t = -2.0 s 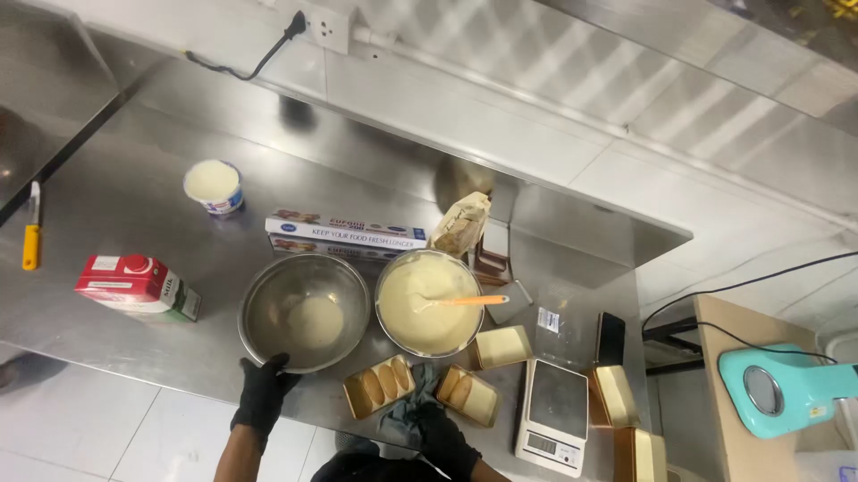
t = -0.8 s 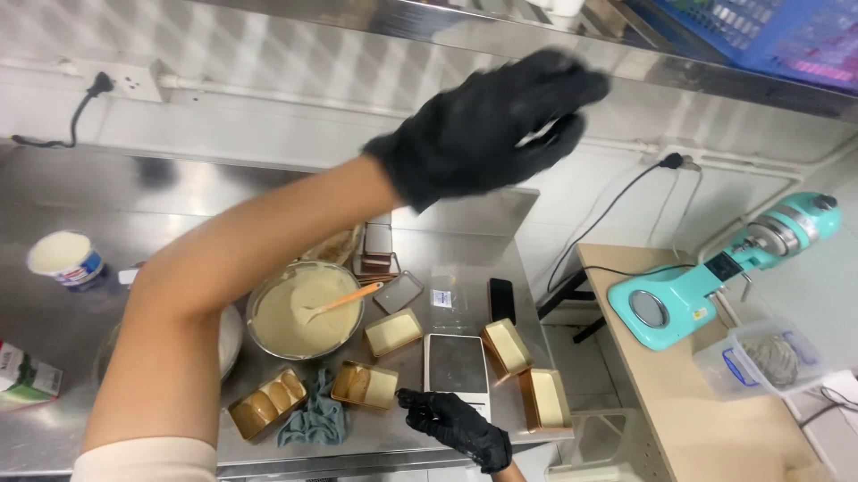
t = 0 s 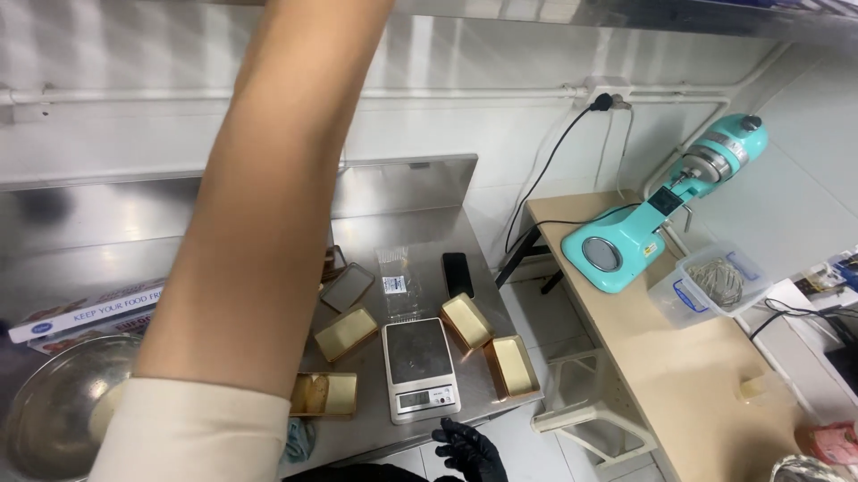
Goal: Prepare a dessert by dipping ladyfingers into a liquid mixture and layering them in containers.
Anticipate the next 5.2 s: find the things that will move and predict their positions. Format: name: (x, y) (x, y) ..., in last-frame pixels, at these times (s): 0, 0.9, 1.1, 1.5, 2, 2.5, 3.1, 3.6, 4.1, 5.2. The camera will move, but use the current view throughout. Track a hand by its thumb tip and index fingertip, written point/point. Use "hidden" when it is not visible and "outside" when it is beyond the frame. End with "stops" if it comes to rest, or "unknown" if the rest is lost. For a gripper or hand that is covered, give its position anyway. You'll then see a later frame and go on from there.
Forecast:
steel mixing bowl with milk mixture: (74, 408) (74, 408) (74, 408) (74, 408) (74, 408) (74, 408) (74, 408) (169, 454) (227, 464) outside
Lady Fingers package: hidden (526, 182) (480, 332) outside outside outside outside outside outside outside
left hand: (580, 113)/(607, 66) (434, 371)/(413, 280) (376, 449)/(321, 356) outside outside outside outside outside outside outside
right hand: (451, 467)/(442, 444) (558, 285)/(510, 275) (504, 363)/(487, 356) outside outside outside outside (249, 460)/(248, 467) (345, 443)/(345, 444) outside

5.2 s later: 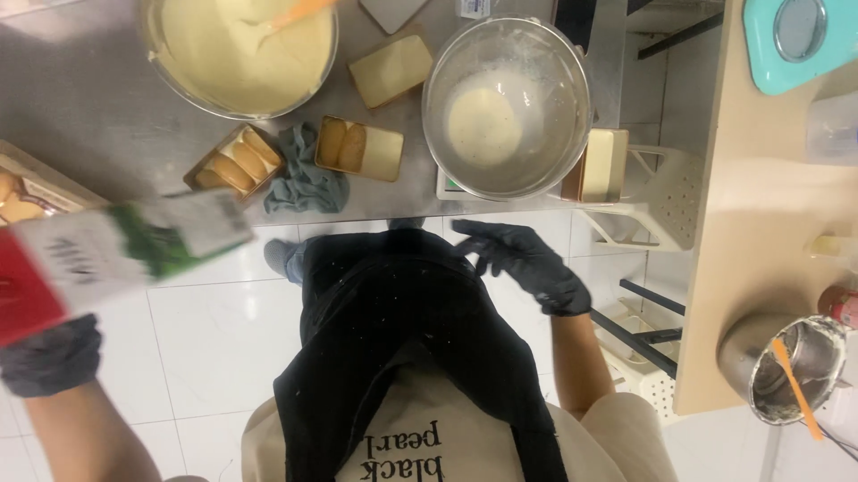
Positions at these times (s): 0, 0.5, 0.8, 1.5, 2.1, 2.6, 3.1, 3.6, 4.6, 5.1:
red, white and green milk carton: (114, 261) (380, 309) (414, 289) (415, 227) (412, 219) (410, 219) (398, 222) (394, 220) stops
left hand: (73, 369)/(58, 261) (344, 303)/(364, 208) (388, 276)/(429, 198) (424, 184)/(426, 129) (415, 172)/(406, 118) (409, 174)/(400, 115) (413, 175)/(403, 119) (408, 174)/(399, 119) (412, 175)/(400, 117) (405, 190)/(393, 116)
right hand: (483, 256)/(461, 224) (420, 303)/(432, 253) (481, 317)/(461, 258) (499, 177)/(488, 137) (476, 159)/(470, 127) (472, 160)/(468, 131) (471, 160)/(464, 132) (471, 161)/(460, 132) (475, 163)/(463, 125) (479, 182)/(460, 131)

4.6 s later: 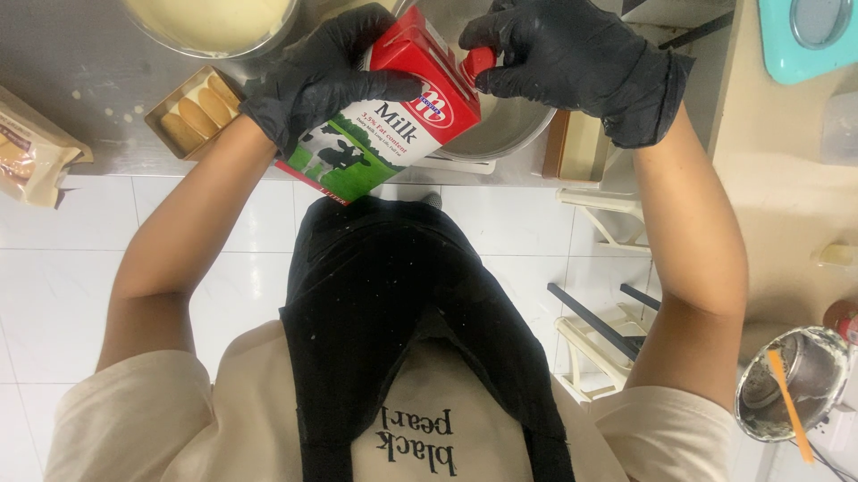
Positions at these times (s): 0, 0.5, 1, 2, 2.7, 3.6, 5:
steel mixing bowl with milk mixture: (501, 116) (501, 116) (501, 116) (501, 116) (501, 116) (501, 116) (516, 77)
red, white and green milk carton: (386, 110) (407, 88) (310, 72) outside outside (112, 51) (112, 51)
left hand: (411, 98)/(400, 33) (402, 111)/(393, 21) (339, 125)/(292, 16) outside outside (262, 85)/(240, 54) (453, 143)/(432, 96)
right hand: (481, 84)/(471, 38) (488, 88)/(471, 22) outside outside outside (476, 155)/(437, 174) (552, 153)/(544, 150)

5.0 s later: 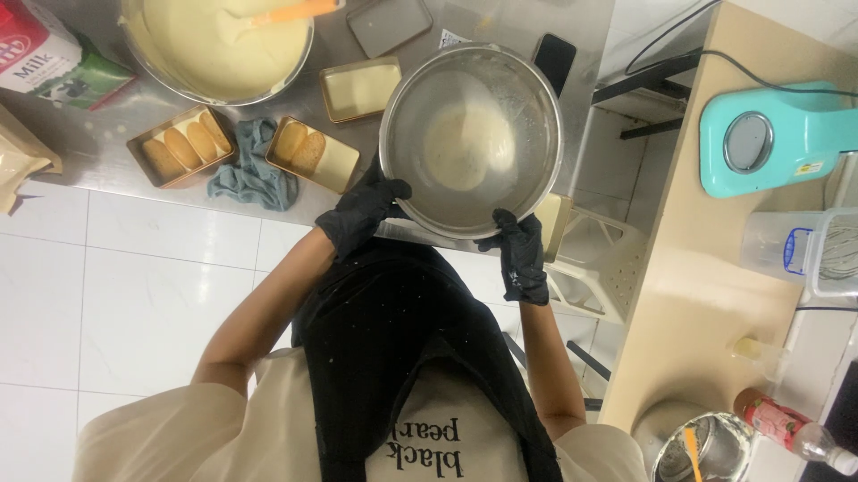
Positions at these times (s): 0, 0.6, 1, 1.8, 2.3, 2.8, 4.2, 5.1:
steel mixing bowl with milk mixture: (471, 141) (457, 136) (476, 124) (455, 144) (465, 148) (463, 151) (17, 326) outside
Lady Fingers package: (20, 161) (20, 161) (20, 161) (20, 161) (20, 161) (20, 161) (20, 161) outside
blue-grey cloth: (253, 171) (253, 171) (253, 171) (253, 171) (253, 171) (253, 171) (236, 198) outside
left hand: (407, 190)/(393, 140) (395, 182)/(383, 134) (404, 175)/(394, 125) (392, 187)/(380, 139) (400, 190)/(390, 141) (397, 195)/(390, 149) (161, 379)/(149, 377) outside
right hand: (503, 213)/(496, 208) (488, 207)/(484, 202) (501, 200)/(493, 202) (487, 215)/(480, 214) (492, 221)/(488, 219) (489, 221)/(485, 212) (308, 204)/(293, 191) outside

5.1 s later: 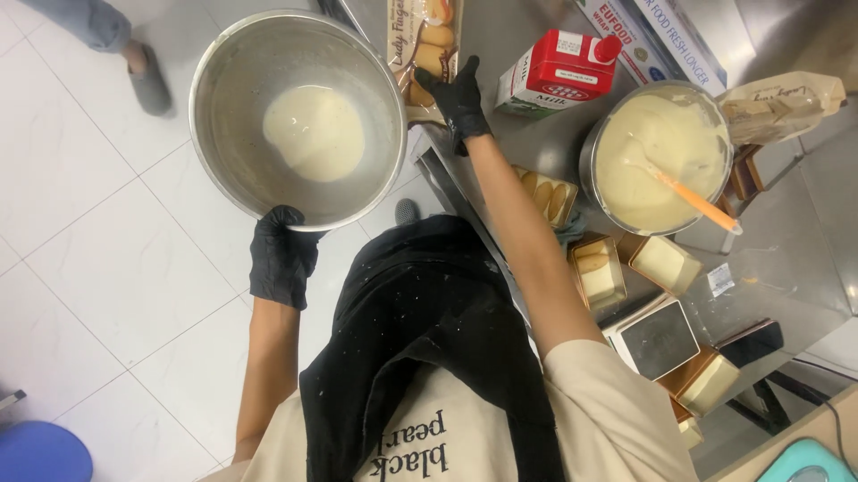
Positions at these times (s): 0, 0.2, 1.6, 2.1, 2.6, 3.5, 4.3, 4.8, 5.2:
steel mixing bowl with milk mixture: (298, 120) (285, 44) (490, 25) stops
Lady Fingers package: (424, 51) (423, 56) (481, 124) (448, 86) (455, 87) (477, 207) (469, 226) (480, 236) (498, 223)
yellow-handled knife: hidden hidden outside outside (474, 223) (508, 236) (503, 259) (505, 261) (534, 218)
left hand: (295, 217)/(295, 210) (285, 142)/(292, 127) outside (366, 1)/(368, 7) (435, 181)/(455, 179) (498, 185)/(510, 191) (486, 237)/(500, 236) (492, 234)/(507, 235) (486, 225)/(495, 229)
right hand: (419, 77)/(471, 54) (423, 86)/(434, 83) (469, 194)/(481, 188) (394, 153)/(386, 144) (466, 226)/(473, 211) (529, 236)/(523, 209) (519, 250)/(507, 238) (499, 257)/(502, 241) (524, 252)/(542, 233)

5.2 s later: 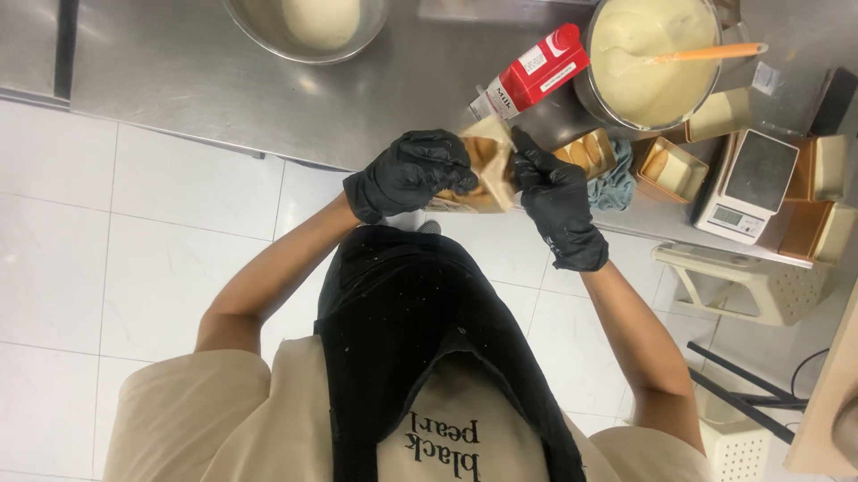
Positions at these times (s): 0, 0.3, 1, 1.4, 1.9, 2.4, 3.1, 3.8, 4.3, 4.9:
steel mixing bowl with milk mixture: (307, 20) (307, 20) (307, 20) (307, 20) (307, 20) (307, 20) outside (426, 113) (420, 222) (407, 288)
Lady Fingers package: (472, 169) (428, 131) (377, 119) (374, 112) (378, 113) (375, 111) (305, 148) stops
yellow-handled knife: (502, 126) (496, 84) (448, 67) (465, 95) (463, 75) stops
pair of ladyfinger biscuits: hidden hidden hidden hidden hidden hidden (430, 52) (414, 157) (397, 244) (374, 305)
left hand: (459, 187)/(468, 184) (424, 135)/(433, 125) (204, 139)/(209, 125) (232, 133)/(207, 114) (368, 157)/(325, 91) (360, 148)/(329, 76) (306, 41)/(297, 27) (363, 186)/(344, 146) (354, 282)/(335, 231) (323, 317)/(321, 256)
right hand: (519, 166)/(517, 135) (508, 124)/(497, 105) (450, 79)/(450, 67) (468, 135)/(474, 91) (378, 95)/(391, 76) (369, 93)/(393, 87) (438, 51)/(443, 26) (438, 152)/(433, 144) (408, 271)/(401, 251) (375, 324)/(380, 277)

